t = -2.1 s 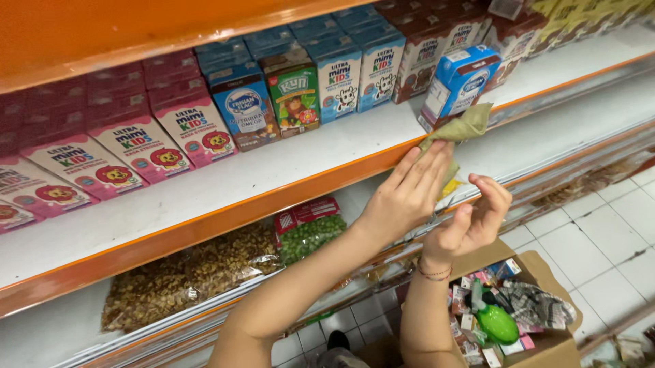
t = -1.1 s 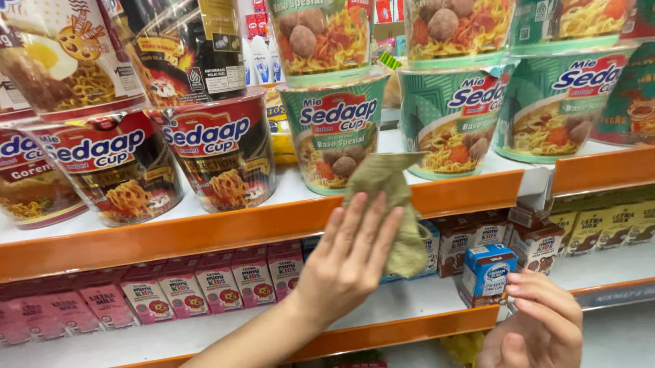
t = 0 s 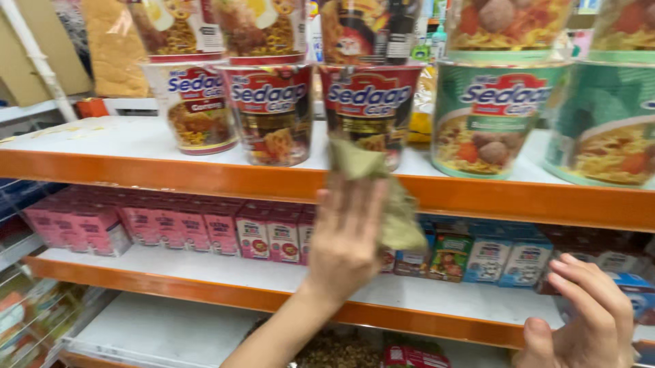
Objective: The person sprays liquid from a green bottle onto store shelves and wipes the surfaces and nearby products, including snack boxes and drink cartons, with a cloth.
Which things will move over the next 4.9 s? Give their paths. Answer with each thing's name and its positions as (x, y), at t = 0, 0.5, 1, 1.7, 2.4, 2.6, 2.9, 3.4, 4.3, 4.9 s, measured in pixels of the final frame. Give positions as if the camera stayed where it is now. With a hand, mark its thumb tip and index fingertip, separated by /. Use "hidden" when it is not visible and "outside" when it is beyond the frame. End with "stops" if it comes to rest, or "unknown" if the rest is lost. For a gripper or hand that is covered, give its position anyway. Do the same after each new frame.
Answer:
olive green cloth: (377, 194) (203, 175) (216, 182) (86, 170) (68, 179) (70, 168) outside outside outside (274, 181)
left hand: (363, 225)/(376, 179) (199, 206)/(189, 161) (200, 209)/(210, 178) (83, 204)/(79, 160) (69, 211)/(53, 162) (57, 204)/(47, 161) (0, 195)/outside outside (12, 203)/outside (260, 214)/(275, 181)
right hand: (541, 302)/(562, 280) (387, 245)/(409, 216) (256, 238)/(263, 197) (130, 224)/(136, 184) (142, 214)/(141, 171) (127, 192)/(116, 164) (115, 190)/(108, 174) (190, 211)/(198, 201) (167, 201)/(165, 165) (331, 235)/(352, 204)

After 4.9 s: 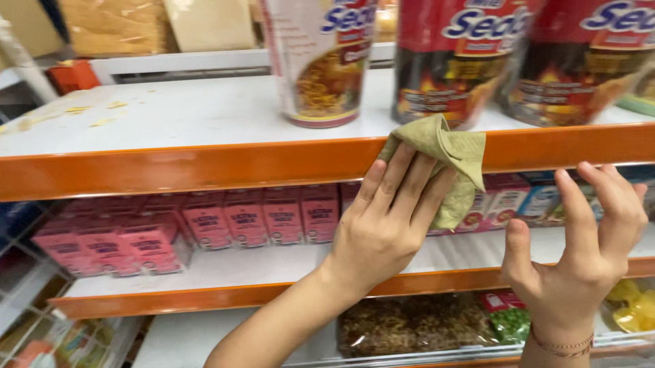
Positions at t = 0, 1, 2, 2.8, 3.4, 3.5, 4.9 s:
olive green cloth: (442, 164) outside (637, 316) (451, 315) (403, 298) (332, 294) (173, 361)
left hand: (425, 202)/(446, 163) outside (615, 346)/(619, 318) (454, 323)/(454, 317) (387, 317)/(390, 310) (333, 307)/(333, 304) outside/(180, 364)
right hand: (516, 215)/(558, 184) outside outside outside (424, 329)/(429, 284) (391, 331)/(396, 286) outside/(277, 349)

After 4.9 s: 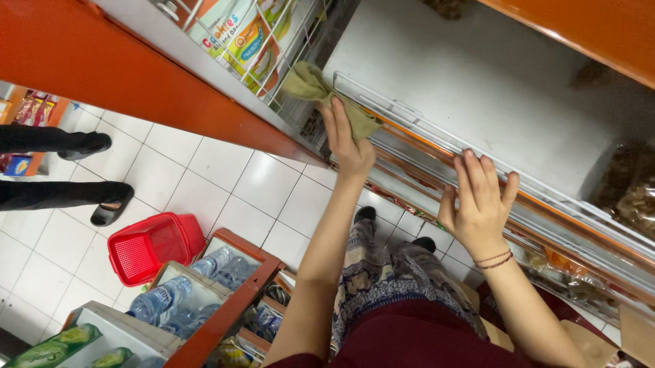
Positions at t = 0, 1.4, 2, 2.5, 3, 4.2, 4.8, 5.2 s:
olive green cloth: (327, 97) (435, 173) (338, 109) (364, 138) (597, 275) outside outside outside
left hand: (356, 133)/(336, 106) (435, 194)/(437, 174) (358, 130)/(331, 103) (385, 160)/(384, 132) (556, 271)/(582, 260) outside outside outside
right hand: (454, 185)/(460, 159) (457, 201)/(459, 181) (461, 203)/(460, 174) (529, 244)/(524, 234) (594, 307)/(607, 303) outside outside outside

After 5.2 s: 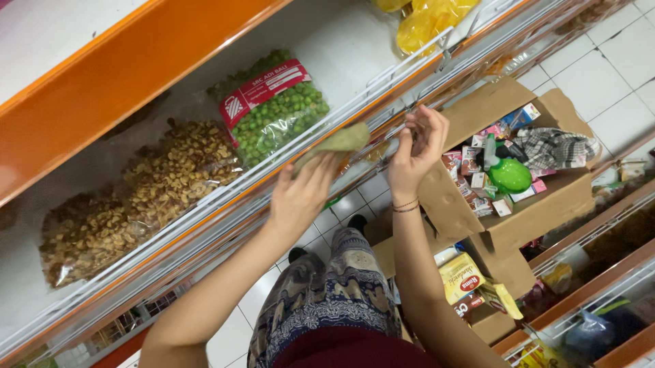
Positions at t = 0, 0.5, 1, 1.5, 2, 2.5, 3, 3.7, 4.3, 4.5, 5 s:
olive green cloth: (336, 143) (438, 83) (199, 214) (192, 207) (132, 230) (20, 304) outside outside (27, 321) (77, 287) (171, 242)
left hand: (326, 175)/(331, 151) (424, 119)/(429, 85) (222, 230)/(202, 214) (202, 222)/(193, 210) (152, 246)/(135, 232) (61, 314)/(27, 302) outside outside (56, 322)/(25, 316) (99, 302)/(85, 289) (177, 266)/(172, 244)
right hand: (406, 129)/(420, 108) (435, 123)/(446, 101) (320, 160)/(321, 133) (259, 174)/(248, 145) (181, 239)/(136, 239) (108, 290)/(46, 294) (82, 293)/(15, 291) (84, 297)/(23, 292) (73, 324)/(9, 326) (89, 323)/(42, 325) (192, 273)/(189, 255)

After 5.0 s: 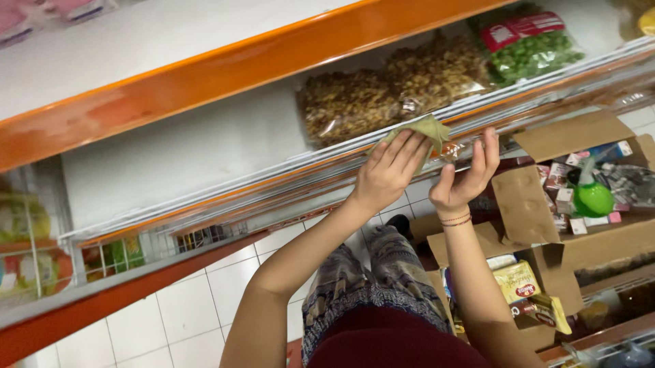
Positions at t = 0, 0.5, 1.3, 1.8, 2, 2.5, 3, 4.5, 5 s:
olive green cloth: (422, 135) (530, 99) outside (600, 202) (595, 212) (587, 225) (595, 227) (613, 202) (613, 202)
black and white checkered cloth: (630, 186) (630, 186) (630, 186) (630, 186) (630, 186) (630, 186) (635, 186) (608, 174) (487, 104)
left hand: (411, 160)/(423, 136) (522, 123)/(542, 96) outside (621, 193)/(624, 182) (623, 200)/(630, 187) outside (649, 201)/(647, 196) outside (517, 110)/(543, 100)
right hand: (450, 162)/(480, 138) (583, 115)/(632, 94) outside (622, 204)/(632, 205) (610, 215)/(621, 217) (614, 220)/(623, 216) (629, 220)/(638, 219) (604, 200)/(599, 176) (605, 119)/(612, 102)

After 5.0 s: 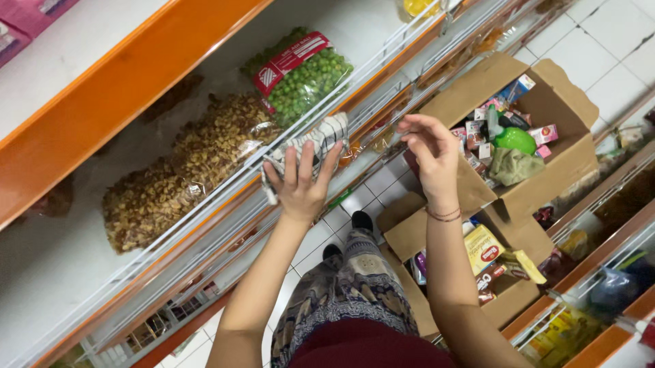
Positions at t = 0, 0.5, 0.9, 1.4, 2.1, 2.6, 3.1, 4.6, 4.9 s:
black and white checkered cloth: (309, 151) (413, 78) (351, 125) (389, 98) (343, 142) (259, 209) (169, 270) (47, 354) (101, 315)
left hand: (326, 158)/(336, 146) (435, 80)/(456, 41) (375, 119)/(390, 90) (419, 96)/(427, 63) (391, 128)/(363, 105) (278, 203)/(252, 194) (166, 273)/(141, 270) (31, 360)/outside (82, 331)/(42, 342)
right hand: (410, 139)/(408, 120) (462, 94)/(466, 72) (453, 62)/(463, 29) (441, 53)/(454, 47) (435, 58)/(444, 43) (306, 177)/(296, 178) (210, 236)/(199, 243) (151, 261)/(115, 252) (155, 263)/(120, 250)

